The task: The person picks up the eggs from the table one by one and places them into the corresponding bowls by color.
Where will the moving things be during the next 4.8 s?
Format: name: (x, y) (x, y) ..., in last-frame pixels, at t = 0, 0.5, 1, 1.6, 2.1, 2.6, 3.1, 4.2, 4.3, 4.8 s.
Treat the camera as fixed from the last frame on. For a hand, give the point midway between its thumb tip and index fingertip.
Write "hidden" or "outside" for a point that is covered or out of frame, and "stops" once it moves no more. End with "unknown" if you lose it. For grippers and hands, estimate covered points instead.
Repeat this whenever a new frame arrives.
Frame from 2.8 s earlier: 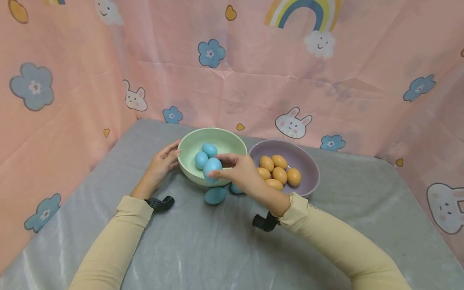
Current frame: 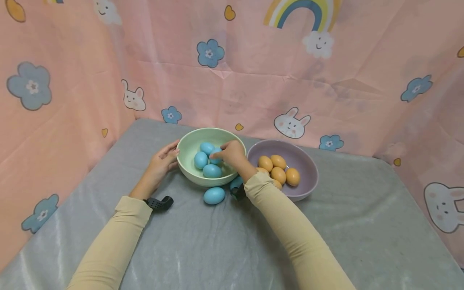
blue egg: (216, 155) (214, 158) (222, 163) stops
right hand: (223, 152) (223, 154) (225, 144) (229, 167) (223, 184) (222, 190) (222, 193) (223, 196) stops

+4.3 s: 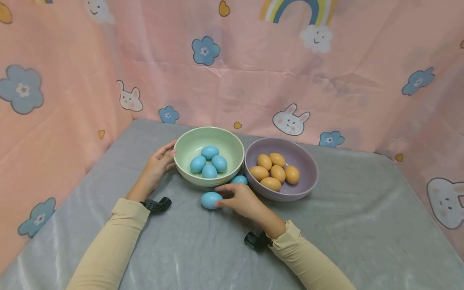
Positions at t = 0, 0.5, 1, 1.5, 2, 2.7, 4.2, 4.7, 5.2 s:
blue egg: (212, 201) (211, 200) (213, 199) (215, 181) (205, 152) (197, 152) (190, 161) stops
right hand: (221, 196) (220, 197) (221, 196) (224, 178) (214, 150) (205, 149) (204, 153) (221, 172) (241, 184)

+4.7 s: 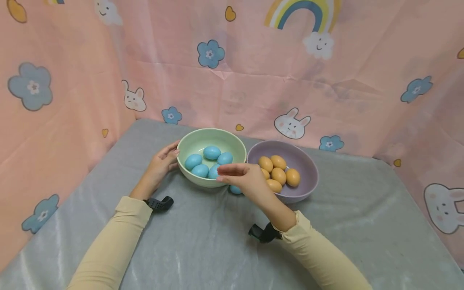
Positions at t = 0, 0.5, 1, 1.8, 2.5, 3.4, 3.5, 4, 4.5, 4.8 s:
blue egg: (236, 188) (236, 188) (236, 188) (236, 188) (236, 187) (230, 206) (229, 208) (234, 189) (229, 162) (223, 153)
right hand: (224, 173) (244, 185) (245, 189) (250, 195) (247, 189) (238, 203) (238, 203) (243, 184) (238, 160) (230, 150)

